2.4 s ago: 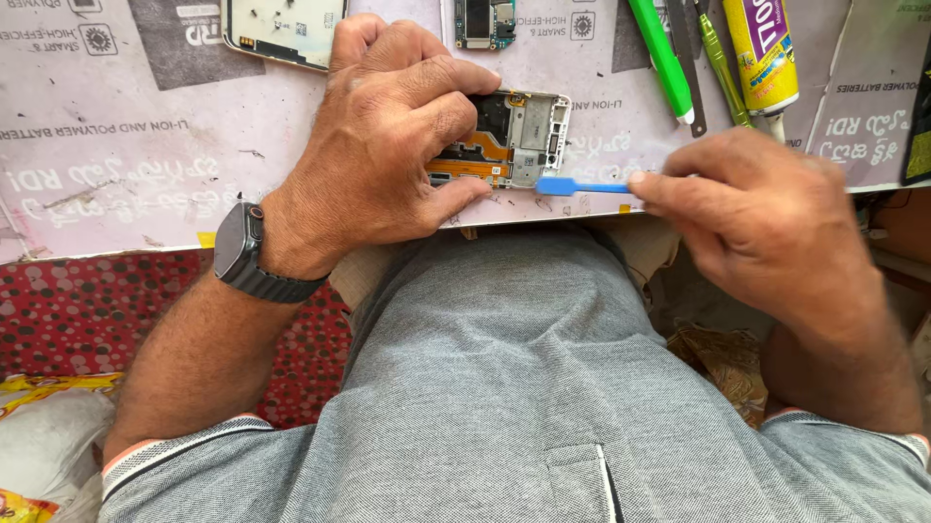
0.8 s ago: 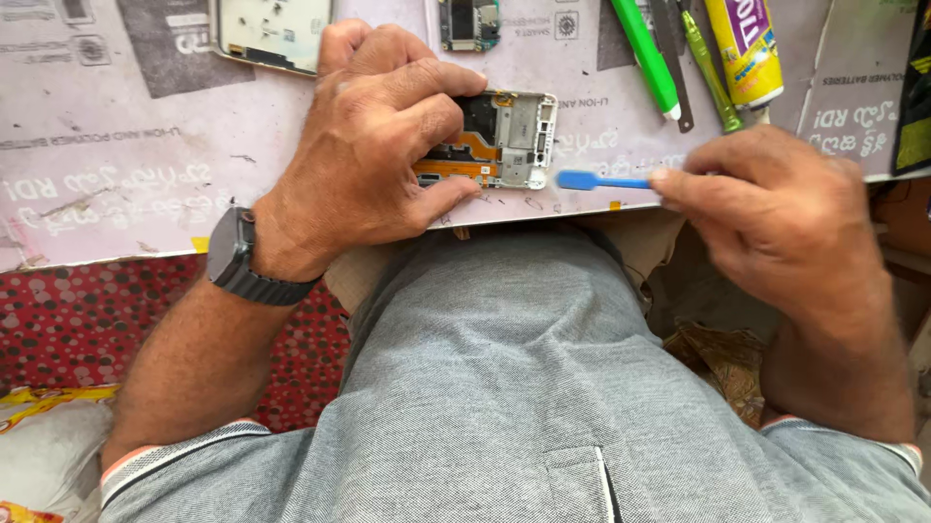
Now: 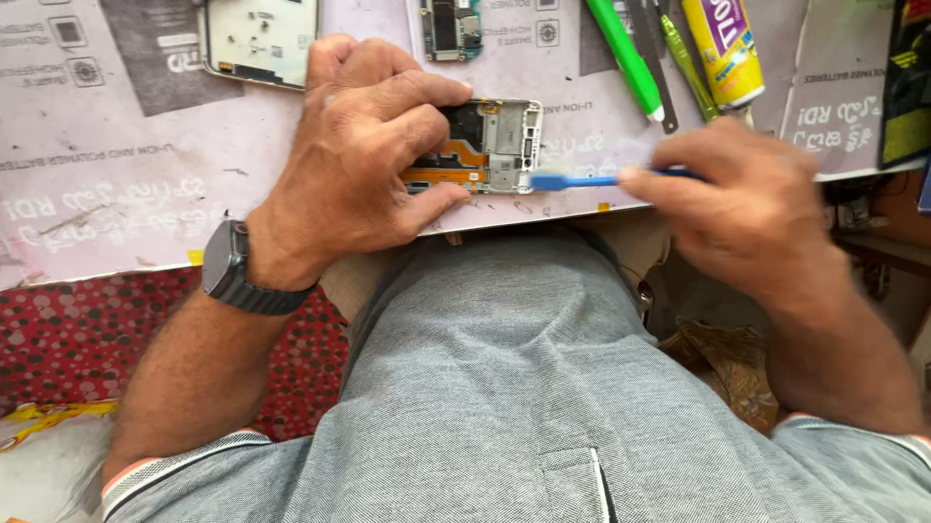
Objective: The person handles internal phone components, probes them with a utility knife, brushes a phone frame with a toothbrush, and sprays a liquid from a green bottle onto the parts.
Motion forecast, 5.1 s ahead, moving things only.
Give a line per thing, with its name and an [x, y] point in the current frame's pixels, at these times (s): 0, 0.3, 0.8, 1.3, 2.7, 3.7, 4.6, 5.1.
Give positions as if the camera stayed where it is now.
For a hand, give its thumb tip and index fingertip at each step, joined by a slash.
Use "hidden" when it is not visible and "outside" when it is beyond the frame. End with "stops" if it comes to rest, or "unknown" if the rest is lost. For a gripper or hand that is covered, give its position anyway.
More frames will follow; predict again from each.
blue toothbrush: [610, 180] [600, 178] [601, 181] [608, 172] [652, 108] [679, 35] [681, 67] [681, 67]
green utility knife: [627, 54] [627, 54] [627, 54] [627, 54] [627, 54] [627, 54] [670, 203] [684, 167]
right hand: [657, 173]/[640, 172] [655, 175]/[633, 174] [652, 178]/[630, 173] [649, 175]/[633, 165] [686, 121]/[681, 105] [661, 72]/[677, 65] [674, 208]/[648, 146] [651, 192]/[627, 159]

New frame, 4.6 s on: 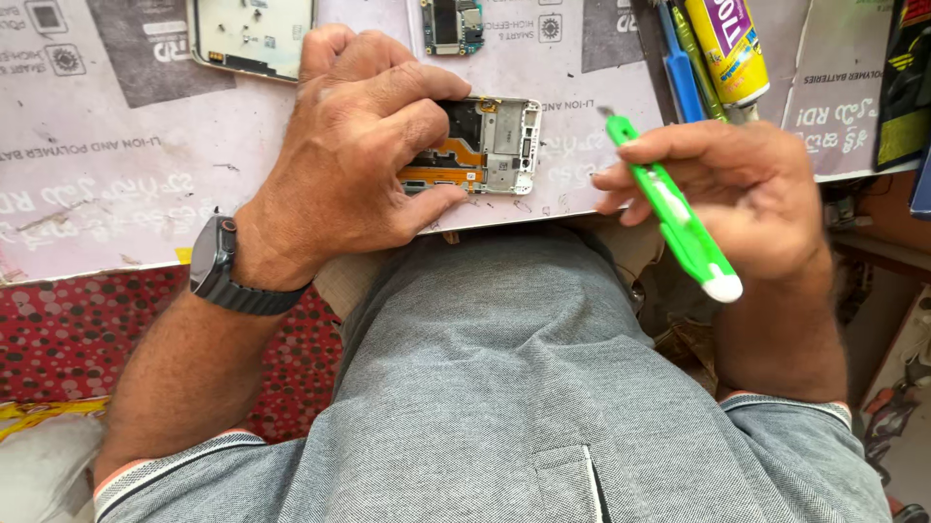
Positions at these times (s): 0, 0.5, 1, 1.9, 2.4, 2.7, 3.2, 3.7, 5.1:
green utility knife: [669, 206] [684, 171] [666, 185] [583, 227] stops
phone frame with orange flex cable: [455, 145] [454, 141] [455, 144] [445, 159] stops
left hand: [455, 199]/[423, 158] [451, 196]/[430, 148] [462, 197]/[433, 142] [463, 211]/[435, 140] stops
right hand: [670, 209]/[645, 147] [647, 193]/[624, 160] [615, 177]/[628, 150] [555, 190]/[579, 188] [548, 190]/[569, 189] stops

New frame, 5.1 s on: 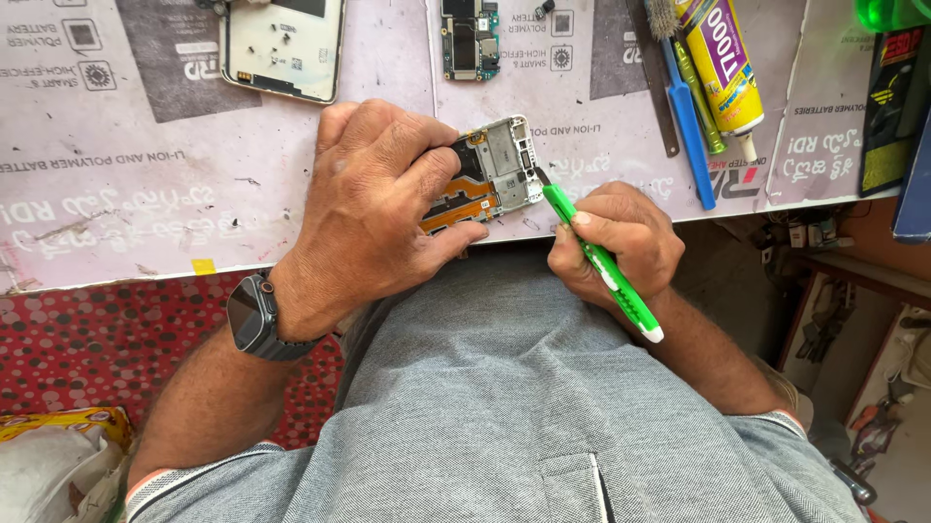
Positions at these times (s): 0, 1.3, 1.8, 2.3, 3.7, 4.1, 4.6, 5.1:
green utility knife: [599, 259] [601, 256] [600, 239] [595, 238] stops
right hand: [559, 212]/[585, 214] [561, 210]/[587, 211] [557, 199]/[586, 195] [556, 200]/[583, 196] stops

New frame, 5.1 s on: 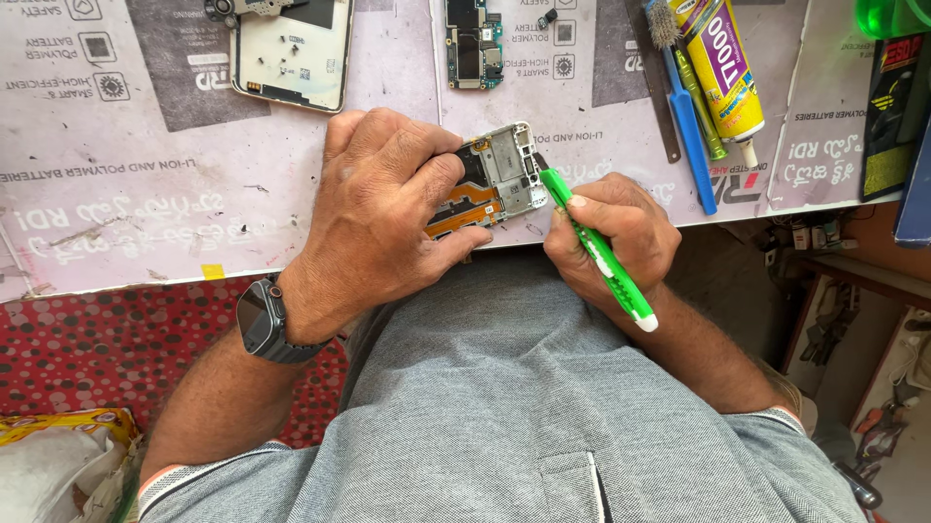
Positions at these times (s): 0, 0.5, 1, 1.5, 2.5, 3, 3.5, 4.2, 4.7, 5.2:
green utility knife: [596, 245] [594, 250] [597, 249] [599, 249] [623, 271] [604, 261] [604, 263] [600, 265] [591, 266] [598, 267]
right hand: [555, 204]/[583, 205] [553, 208]/[581, 206] [551, 207]/[581, 204] [553, 208]/[583, 206] [583, 224]/[607, 225] [560, 219]/[590, 219] [560, 220]/[591, 221] [557, 222]/[586, 223] [552, 224]/[575, 227] [555, 223]/[582, 226]

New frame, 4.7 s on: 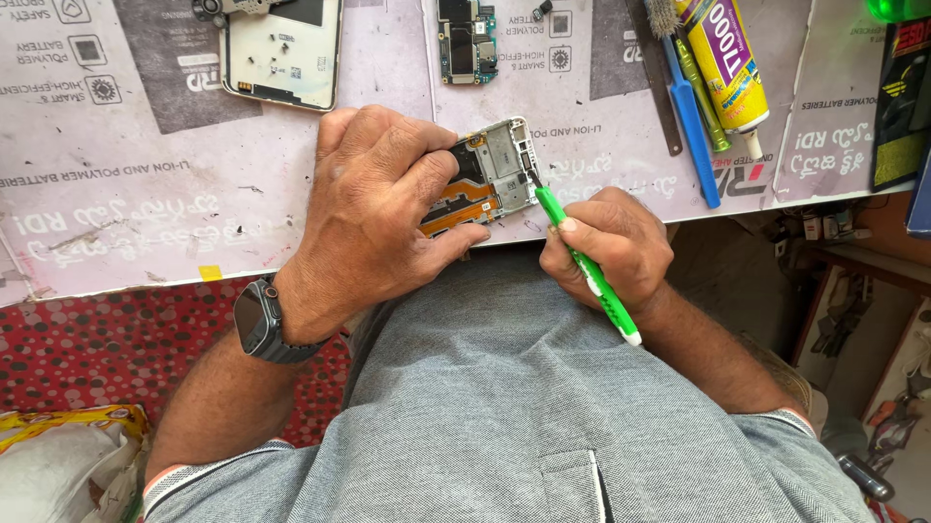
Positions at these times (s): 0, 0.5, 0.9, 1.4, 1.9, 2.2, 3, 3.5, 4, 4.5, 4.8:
green utility knife: [585, 261] [593, 263] [592, 263] [594, 264] [590, 245] [588, 249] [597, 243] [603, 163] [607, 105] stops
left hand: [480, 235]/[454, 171] [479, 235]/[453, 171] [477, 235]/[453, 173] [477, 235]/[453, 173] [477, 238]/[451, 174] [477, 237]/[452, 173] [475, 235]/[450, 171] [469, 233]/[450, 188] [468, 235]/[445, 189] [467, 238]/[445, 186] [467, 234]/[446, 180]
right hand: [550, 218]/[571, 221] [553, 217]/[579, 220] [551, 217]/[579, 220] [554, 216]/[582, 216] [549, 206]/[580, 205] [549, 207]/[576, 205] [560, 204]/[593, 203] [599, 171]/[580, 150] [597, 186]/[604, 163] [562, 212]/[582, 209] [572, 193]/[592, 199]

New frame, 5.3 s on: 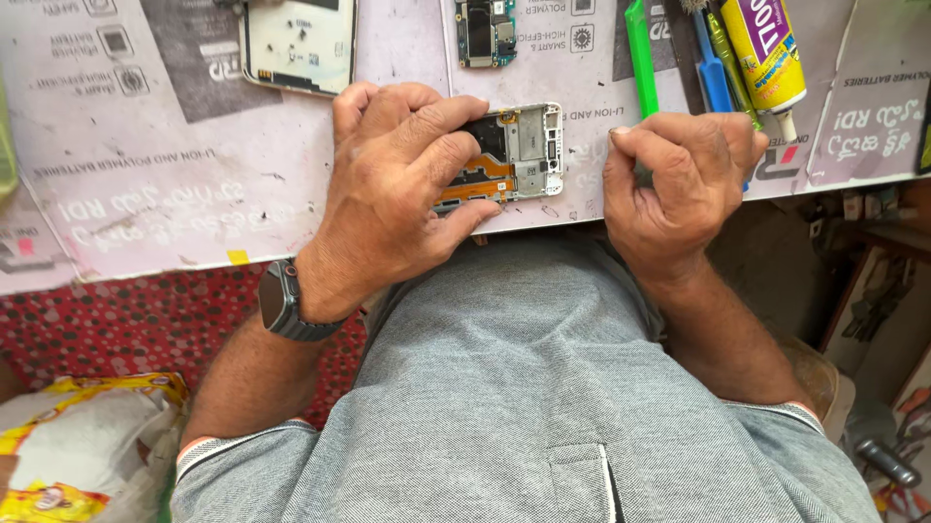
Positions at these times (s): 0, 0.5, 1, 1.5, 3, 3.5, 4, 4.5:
right hand: [610, 132]/[623, 138] [614, 122]/[621, 126] [622, 125]/[629, 130] [615, 144]/[634, 146] [655, 155]/[682, 159] [556, 207]/[577, 189] [537, 211]/[535, 169] [534, 210]/[530, 173]

